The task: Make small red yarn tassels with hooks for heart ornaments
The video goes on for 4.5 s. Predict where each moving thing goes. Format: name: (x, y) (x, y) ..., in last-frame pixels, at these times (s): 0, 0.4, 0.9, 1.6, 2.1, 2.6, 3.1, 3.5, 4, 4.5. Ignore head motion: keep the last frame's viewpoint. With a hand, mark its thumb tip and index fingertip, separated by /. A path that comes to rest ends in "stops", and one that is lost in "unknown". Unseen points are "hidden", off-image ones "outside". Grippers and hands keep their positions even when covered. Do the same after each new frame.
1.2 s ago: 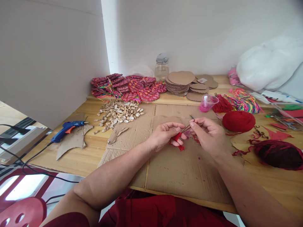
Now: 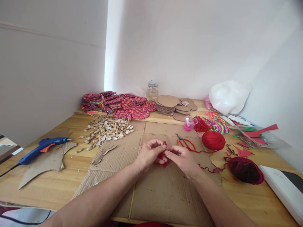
red yarn tassel with dark loop: (163, 160) (163, 159) (164, 161) (165, 154) (166, 153) (165, 155) (165, 161) (164, 168) (162, 163) (163, 161)
left hand: (169, 145)/(165, 147) (170, 146)/(167, 149) (170, 147)/(167, 148) (166, 145)/(168, 149) (168, 147)/(168, 150) (167, 147)/(168, 150) (170, 149)/(171, 152) (171, 153)/(171, 155) (168, 145)/(167, 146) (168, 144)/(170, 144)
right hand: (165, 152)/(164, 154) (164, 152)/(165, 156) (164, 151)/(165, 154) (168, 147)/(168, 148) (169, 146)/(169, 150) (170, 145)/(170, 147) (174, 144)/(176, 143) (177, 141)/(177, 142) (168, 151)/(166, 148) (169, 148)/(168, 148)

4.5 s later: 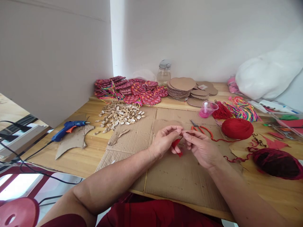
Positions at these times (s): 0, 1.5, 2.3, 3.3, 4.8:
red yarn tassel with dark loop: (177, 147) (175, 152) (177, 154) (173, 155) (172, 157)
left hand: (183, 130)/(184, 131) (182, 131)/(182, 134) (187, 133)/(187, 140) (190, 137)/(187, 140) (186, 133)/(184, 134)
right hand: (184, 134)/(183, 134) (179, 140)/(177, 139) (188, 130)/(187, 131) (186, 132)/(185, 132) (180, 139)/(178, 142)

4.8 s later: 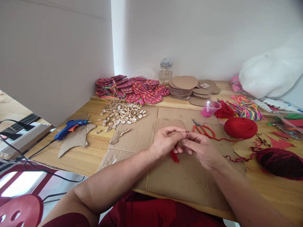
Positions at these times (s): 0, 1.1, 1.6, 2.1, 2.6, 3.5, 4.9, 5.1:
red yarn tassel with dark loop: (174, 156) (174, 153) (170, 152) (169, 150) (169, 152) (173, 155) (170, 146) (169, 145)
orange-handled scissors: (203, 129) (198, 129) (201, 131) (205, 121) (196, 138) (190, 139) (191, 140) (189, 144)
crinkled red yarn strand: (238, 159) (238, 159) (202, 147) (203, 150) hidden hidden hidden hidden
left hand: (188, 132)/(186, 133) (184, 132)/(182, 134) (183, 130)/(182, 132) (183, 130)/(181, 132) (185, 135)/(184, 137) (187, 132)/(185, 133) (181, 127)/(179, 128) (181, 126)/(179, 127)
right hand: (182, 138)/(179, 141) (199, 128)/(200, 127) (204, 132)/(206, 131) (201, 123)/(202, 121) (186, 137)/(183, 134) (180, 140)/(180, 141) (182, 138)/(186, 140) (180, 143)/(185, 145)

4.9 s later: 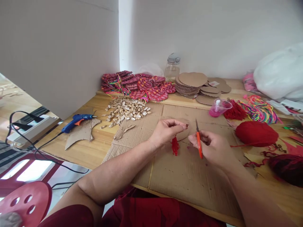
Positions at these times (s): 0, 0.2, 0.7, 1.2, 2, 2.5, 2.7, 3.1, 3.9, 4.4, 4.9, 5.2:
red yarn tassel with dark loop: (175, 145) (174, 144) (172, 144) (171, 145) (173, 143) (177, 151) (175, 145) (173, 144) (170, 137) stops
orange-handled scissors: (199, 140) (197, 145) (196, 146) (197, 148) (206, 134) (205, 123) stops
short dark yarn piece: hidden hidden hidden hidden hidden hidden (184, 138) (183, 141) (201, 147) (213, 151) (226, 153) (233, 153)
left hand: (188, 126)/(186, 128) (188, 125)/(186, 127) (186, 126)/(185, 127) (187, 129)/(185, 129) (185, 125)/(183, 126) (186, 123)/(182, 125) (179, 118)/(177, 121) (178, 118)/(176, 121) (173, 114)/(170, 115) (170, 112)/(168, 114) stops
right hand: (188, 137)/(192, 140) (186, 143)/(191, 145) (185, 145)/(195, 148) (185, 145)/(199, 150) (195, 130)/(198, 138) (208, 127)/(208, 119) (190, 135)/(190, 134) (180, 139)/(183, 142) (298, 127)/(302, 132) (218, 153)/(216, 152) (225, 147)/(225, 148) (231, 147)/(231, 147)

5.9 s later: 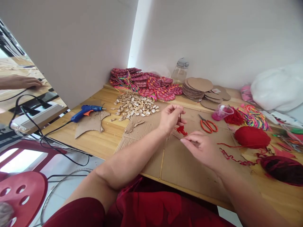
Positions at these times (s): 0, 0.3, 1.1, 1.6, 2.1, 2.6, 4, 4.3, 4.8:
red yarn tassel with dark loop: (181, 130) (186, 139) (189, 144) (189, 144) (190, 146) (189, 148) (195, 143) (197, 142) (208, 133)
left hand: (183, 107)/(182, 109) (200, 118)/(195, 121) (202, 132)/(202, 132) (202, 127)/(199, 128) (198, 126)/(200, 129) (202, 131)/(200, 133) (198, 126)/(201, 132) (203, 131)/(204, 140) (204, 137)/(200, 146)
right hand: (182, 139)/(183, 144) (198, 128)/(195, 126) (203, 128)/(201, 128) (198, 132)/(194, 130) (202, 129)/(199, 129) (204, 127)/(200, 127) (203, 128)/(200, 130) (205, 127)/(202, 129) (222, 122)/(219, 126)

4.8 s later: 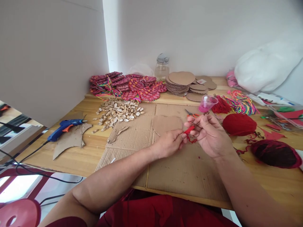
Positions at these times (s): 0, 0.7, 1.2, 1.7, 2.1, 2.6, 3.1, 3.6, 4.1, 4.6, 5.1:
red yarn tassel with dark loop: (190, 130) (179, 136) (187, 133) (190, 134) (191, 132) (185, 135) (183, 137) (182, 135) (181, 137) stops
left hand: (187, 134)/(185, 144) (180, 120)/(184, 116) (188, 131)/(191, 137) (189, 137)/(187, 146) (178, 124)/(179, 126) (189, 131)/(192, 122) (188, 128)/(192, 129) (183, 125)/(185, 134) (175, 118)/(179, 118) (166, 111)/(175, 116) (166, 111)/(174, 118)
right hand: (200, 117)/(200, 121) (195, 121)/(195, 124) (194, 120)/(194, 124) (209, 113)/(207, 118) (216, 110)/(213, 115) (191, 123)/(189, 127) (189, 124)/(187, 129) (198, 118)/(196, 122) (194, 121)/(193, 126) stops

